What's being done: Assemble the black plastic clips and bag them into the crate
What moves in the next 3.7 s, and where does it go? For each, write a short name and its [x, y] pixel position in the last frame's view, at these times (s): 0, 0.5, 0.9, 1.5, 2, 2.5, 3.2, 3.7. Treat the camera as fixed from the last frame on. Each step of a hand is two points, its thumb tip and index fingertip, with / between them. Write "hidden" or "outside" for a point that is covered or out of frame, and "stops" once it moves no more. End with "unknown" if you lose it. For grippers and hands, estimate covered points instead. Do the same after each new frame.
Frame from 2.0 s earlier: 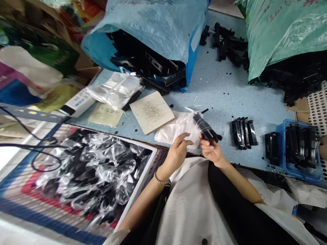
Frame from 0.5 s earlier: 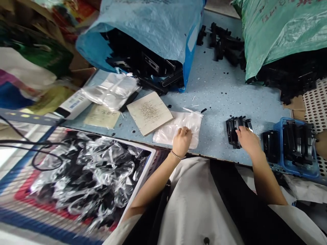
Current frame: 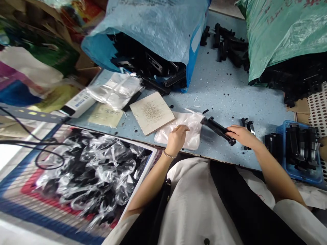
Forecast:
black plastic clip bunch: [219, 130] [202, 139] [192, 138] [121, 148] hidden hidden hidden hidden
clear plastic bag: [183, 129] [183, 128] [190, 134] [125, 154] hidden hidden hidden hidden
black plastic clip bunch: [249, 128] [249, 128] [249, 128] [249, 133] [224, 129] [210, 124] [180, 146] hidden
clear plastic bag: hidden hidden hidden [181, 130] [184, 129] [184, 129] [186, 140] hidden
left hand: [185, 131]/[189, 130] [184, 134]/[190, 123] [198, 162]/[204, 151] [140, 146]/[139, 147] [193, 132]/[192, 135] [182, 130]/[188, 130] [188, 168]/[194, 158] unknown
right hand: [225, 134]/[225, 135] [205, 146]/[202, 150] [198, 151]/[197, 151] [250, 136]/[254, 134] [225, 136]/[223, 135] [209, 134]/[206, 135] [198, 153]/[195, 150] [202, 145]/[200, 143]

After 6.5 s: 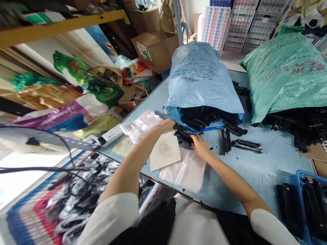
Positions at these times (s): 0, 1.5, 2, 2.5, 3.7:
black plastic clip: [184, 135] [218, 184] [215, 184] [223, 188] [221, 200]
black plastic clip: [225, 140] [225, 140] [225, 140] [227, 140] [217, 165]
left hand: [178, 125]/[180, 124] [226, 182]/[225, 178] [224, 181]/[223, 176] [223, 178]/[223, 173] [220, 160]/[224, 162]
right hand: [193, 144]/[189, 137] [230, 174]/[228, 169] [214, 208]/[216, 203] [227, 149]/[231, 147] [218, 191]/[219, 176]

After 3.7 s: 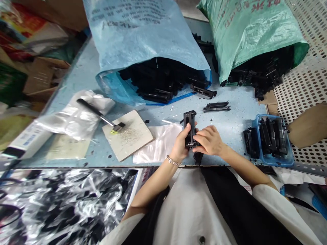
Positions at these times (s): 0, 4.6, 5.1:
black plastic clip bunch: hidden [188, 132] [175, 136]
left hand: [191, 122]/[197, 125] [187, 125]/[188, 119] [176, 132]/[175, 127]
right hand: [193, 150]/[193, 138] [195, 120]/[196, 125] [185, 119]/[186, 122]

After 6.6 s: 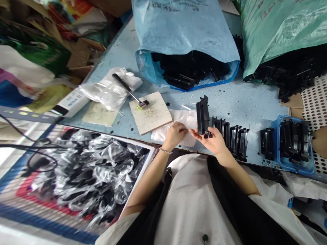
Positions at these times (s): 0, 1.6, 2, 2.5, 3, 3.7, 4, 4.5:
black plastic clip bunch: [218, 128] [216, 132] [214, 132] [205, 136] [191, 135] hidden hidden hidden
clear plastic bag: hidden [178, 128] [178, 126] [178, 126] [190, 131] hidden hidden hidden
black plastic clip bunch: [227, 135] [227, 135] [227, 135] [227, 135] [227, 135] [222, 133] [219, 132] [204, 132]
right hand: [206, 126]/[199, 128] [213, 140]/[222, 140] [216, 138]/[219, 141] [205, 146]/[201, 150] [195, 146]/[198, 150] [223, 142]/[229, 138] [223, 139]/[224, 134] [206, 143]/[205, 143]

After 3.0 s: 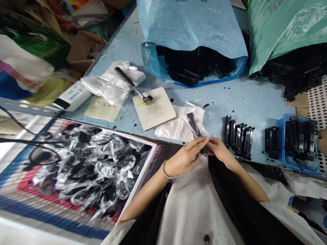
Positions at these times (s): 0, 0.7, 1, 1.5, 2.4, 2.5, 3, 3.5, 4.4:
black plastic clip bunch: [230, 131] [227, 131] [225, 129] [211, 129] [208, 130] [210, 129] [204, 130] [133, 175] hidden
clear plastic bag: hidden [183, 124] [182, 122] [183, 122] [191, 122] [194, 121] [201, 126] [150, 161] hidden
left hand: [202, 154]/[213, 141] [168, 136]/[168, 137] [194, 127]/[195, 130] [188, 127]/[192, 126] [195, 140]/[196, 127] [195, 139]/[196, 126] [203, 149]/[213, 140] [146, 169]/[150, 162] [195, 139]/[191, 143]
right hand: [200, 143]/[203, 147] [228, 139]/[233, 136] [228, 136]/[228, 131] [211, 140]/[210, 140] [212, 139]/[208, 137] [214, 139]/[209, 137] [206, 138]/[206, 132] [189, 157]/[186, 157] [198, 142]/[190, 142]

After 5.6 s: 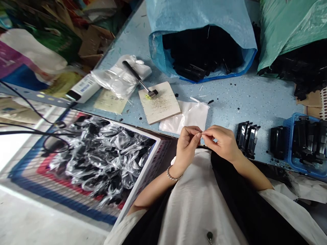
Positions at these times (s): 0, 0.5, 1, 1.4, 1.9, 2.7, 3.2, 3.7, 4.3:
black plastic clip bunch: [242, 137] [242, 137] [243, 138] [230, 127] [211, 130] [131, 159] hidden hidden hidden
clear plastic bag: [186, 117] [186, 117] [186, 117] [188, 118] [189, 117] [135, 164] hidden hidden hidden
black plastic clip bunch: [252, 140] [252, 140] [252, 140] [252, 140] [252, 140] [252, 140] [252, 140] [223, 122] [209, 129]
left hand: [202, 133]/[197, 136] [203, 134]/[198, 137] [202, 127]/[200, 124] [196, 121]/[194, 123] [187, 124]/[192, 116] [139, 159]/[138, 159] [202, 124]/[199, 125] [196, 123]/[196, 123] [190, 123]/[198, 116]
right hand: [204, 135]/[202, 139] [208, 133]/[210, 139] [241, 132]/[234, 128] [237, 126]/[233, 125] [212, 139]/[212, 142] [243, 132]/[236, 126] [256, 134]/[244, 130] [221, 135]/[220, 140] [213, 141]/[210, 140]

